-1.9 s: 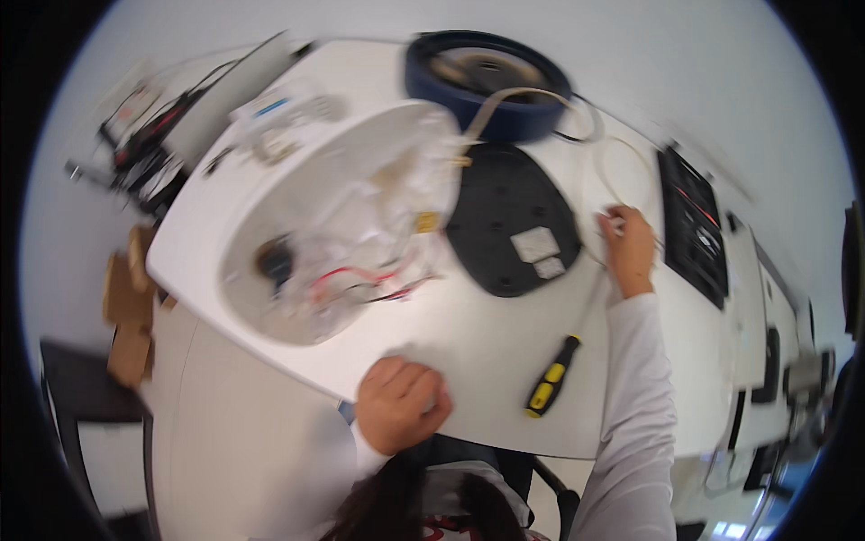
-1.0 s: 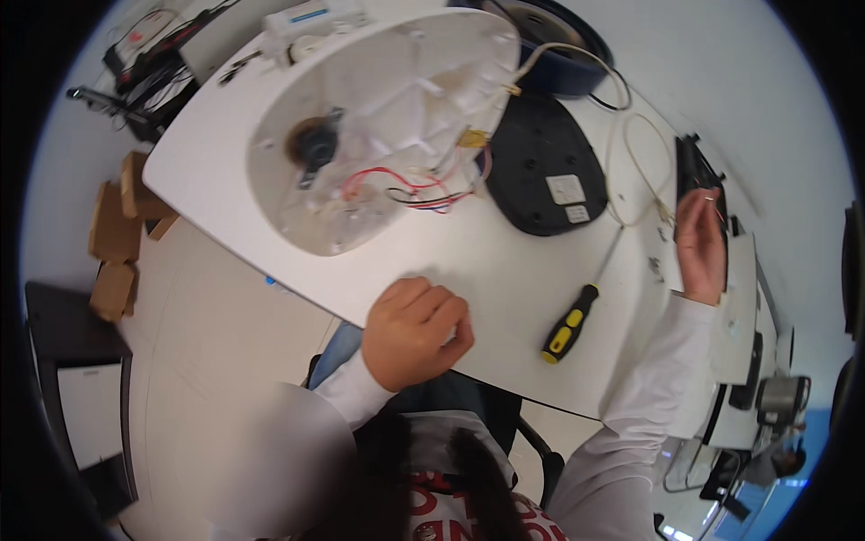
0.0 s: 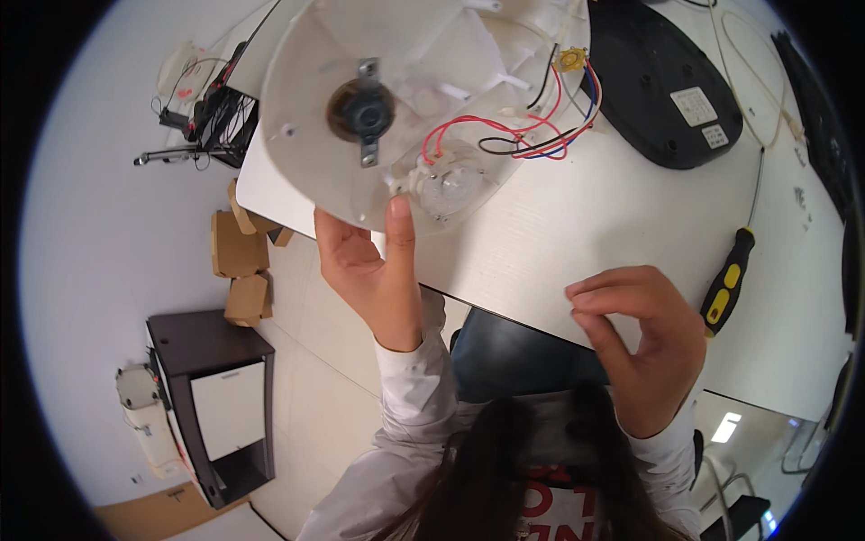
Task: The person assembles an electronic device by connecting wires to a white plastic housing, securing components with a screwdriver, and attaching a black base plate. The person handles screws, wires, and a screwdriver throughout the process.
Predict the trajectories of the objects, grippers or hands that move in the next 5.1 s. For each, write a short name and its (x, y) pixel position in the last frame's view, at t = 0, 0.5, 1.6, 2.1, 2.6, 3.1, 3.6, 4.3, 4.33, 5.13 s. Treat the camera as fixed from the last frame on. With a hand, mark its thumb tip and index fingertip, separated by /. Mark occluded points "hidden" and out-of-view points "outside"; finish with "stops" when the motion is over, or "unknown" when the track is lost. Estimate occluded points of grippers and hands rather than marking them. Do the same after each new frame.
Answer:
white plastic housing: (419, 81) (415, 90) (474, 87) (489, 81) (488, 81) (477, 82) (454, 85) (442, 68) stops
small silver screw: hidden hidden (446, 200) (468, 207) (466, 200) (456, 197) (434, 200) hidden hidden hidden
left hand: (398, 195)/(348, 170) (378, 195)/(369, 193) (438, 211)/(406, 188) (447, 208)/(405, 179) (446, 204)/(402, 176) (439, 208)/(405, 181) (419, 216)/(393, 182) (405, 198)/(383, 155) (405, 196)/(385, 154) (409, 196)/(380, 162)
right hand: (583, 314)/(581, 298) (573, 318)/(569, 298) (445, 218)/(491, 166) (445, 212)/(507, 170) (443, 210)/(509, 173) (441, 210)/(494, 154) (436, 208)/(447, 157) (429, 207)/(405, 139) (429, 205)/(406, 137) (430, 212)/(415, 160)

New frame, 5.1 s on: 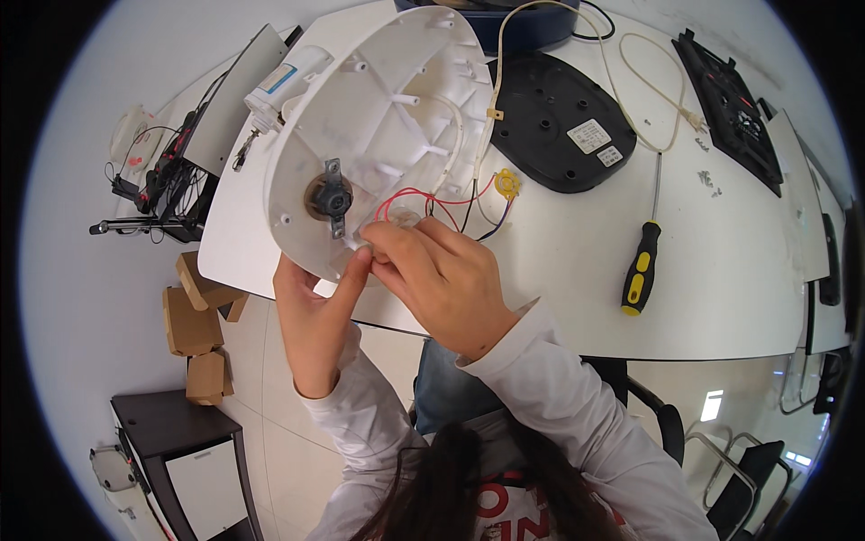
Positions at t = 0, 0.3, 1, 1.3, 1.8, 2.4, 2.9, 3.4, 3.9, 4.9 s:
white plastic housing: (381, 142) (382, 141) (381, 144) (391, 144) (390, 154) (384, 153) (377, 159) stops
black and yellow screwdriver: (651, 226) (651, 226) (653, 238) (658, 258) (696, 311) (548, 348) (536, 342) (529, 347) (526, 356) (540, 355)
left hand: (367, 252)/(339, 227) (366, 251)/(337, 232) (368, 260)/(334, 241) (370, 262)/(339, 241) (374, 261)/(341, 241) (374, 258)/(334, 234) (365, 256)/(331, 239) (364, 260)/(331, 239) (364, 263)/(329, 243) (355, 269)/(335, 245)
right hand: (385, 262)/(372, 223) (419, 276)/(413, 227) (651, 273)/(666, 271) (660, 297)/(675, 293) (688, 359)/(703, 324) (570, 381)/(565, 335) (559, 372)/(552, 327) (554, 381)/(547, 333) (554, 395)/(554, 343) (549, 406)/(575, 351)

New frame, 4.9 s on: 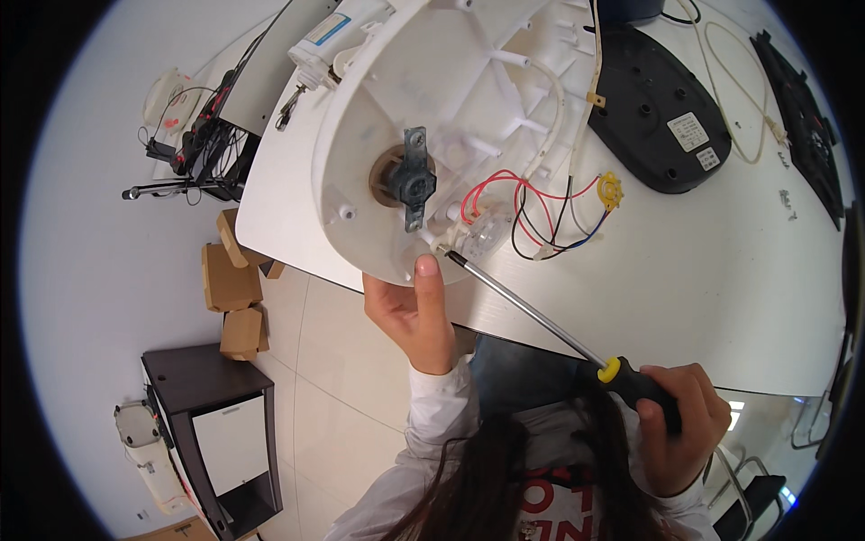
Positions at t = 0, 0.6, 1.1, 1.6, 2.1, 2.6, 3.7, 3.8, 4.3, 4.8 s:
white plastic housing: (457, 128) (473, 122) (474, 133) (464, 138) (453, 144) (452, 143) (453, 139) (461, 138) (460, 137) (452, 142)
black and yellow screwdriver: (610, 369) (629, 358) (668, 339) (678, 338) (669, 340) (672, 336) (669, 340) (677, 341) (668, 344) (661, 338)
left hand: (423, 259)/(398, 227) (446, 255)/(408, 218) (469, 254)/(418, 214) (462, 242)/(411, 209) (452, 248)/(402, 216) (450, 251)/(404, 217) (448, 247)/(408, 218) (451, 245)/(407, 216) (438, 243)/(404, 215) (431, 248)/(398, 222)
right hand: (610, 425)/(649, 375) (622, 399)/(655, 355) (675, 395)/(701, 330) (689, 398)/(725, 324) (686, 395)/(727, 327) (693, 408)/(731, 344) (697, 407)/(736, 353) (707, 406)/(740, 348) (701, 409)/(732, 338) (696, 419)/(716, 343)

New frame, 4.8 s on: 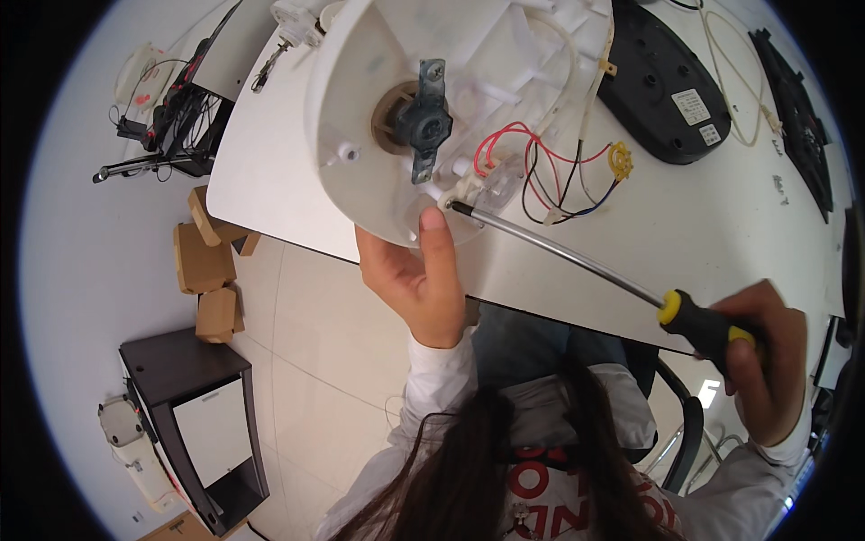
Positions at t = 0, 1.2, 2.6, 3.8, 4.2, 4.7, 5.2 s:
black and yellow screwdriver: (669, 307) (652, 320) (583, 363) (562, 393) (713, 294) (730, 276) (733, 278)
cream power cord: (703, 27) (703, 27) (703, 27) (703, 27) (703, 27) (703, 27) outside
small silver screw: (450, 206) (449, 206) (428, 207) hidden hidden hidden hidden
left hand: (428, 207)/(390, 179) (426, 211)/(391, 183) (408, 215)/(371, 181) (406, 210)/(382, 183) (421, 219)/(377, 187) (421, 215)/(380, 192) (413, 229)/(380, 210)
right hand: (705, 389)/(727, 312) (662, 363)/(679, 309) (629, 362)/(579, 404) (609, 399)/(546, 435) (718, 331)/(727, 288) (743, 304)/(744, 265) (619, 97)/(598, 73)

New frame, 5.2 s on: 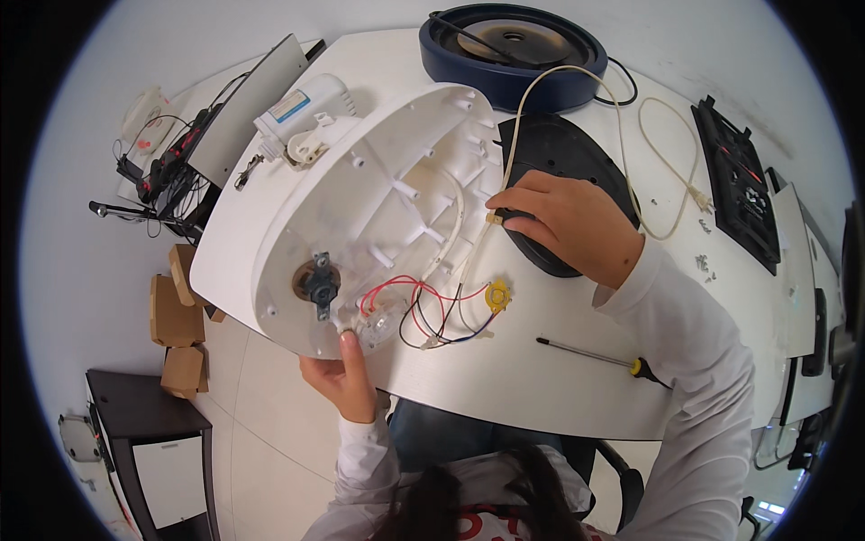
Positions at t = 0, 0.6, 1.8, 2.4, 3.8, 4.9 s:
white plastic housing: (378, 219) (378, 228) (381, 213) (393, 194) (386, 205) (391, 206)
left hand: (345, 333)/(323, 316) (340, 347)/(321, 327) (347, 387)/(257, 368) (459, 233)/(483, 201) (455, 240)/(457, 209) (479, 231)/(475, 180)
right hand: (516, 224)/(501, 204) (533, 159)/(520, 144) (496, 140)/(489, 132) (479, 132)/(467, 126) (666, 190)/(669, 185) (510, 137)/(512, 133)

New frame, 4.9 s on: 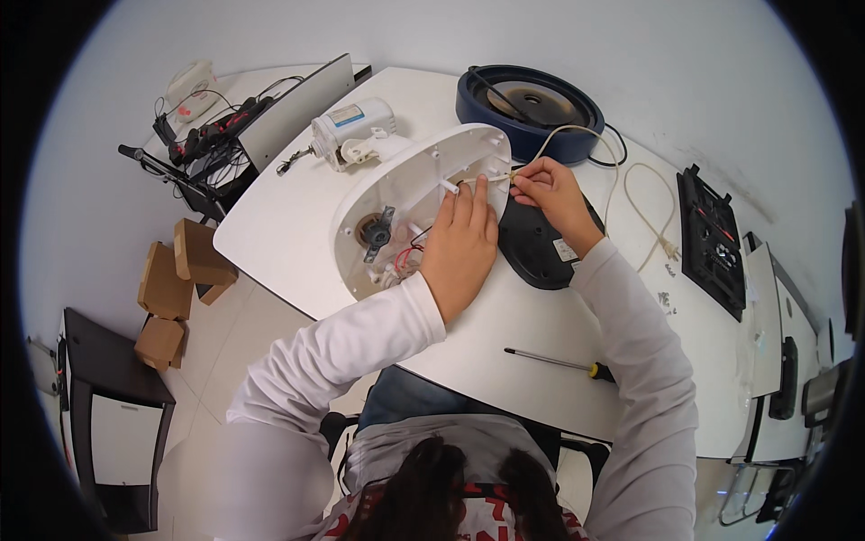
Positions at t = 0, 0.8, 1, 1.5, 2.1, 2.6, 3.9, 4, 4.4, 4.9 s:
right hand: (516, 176)/(518, 174) (514, 171)/(508, 161) (514, 168)/(507, 158) (534, 163)/(529, 156) (511, 175)/(511, 169) (509, 172)/(513, 167) (510, 175)/(514, 166) (511, 175)/(514, 167) (508, 172)/(515, 171) (511, 174)/(519, 164)

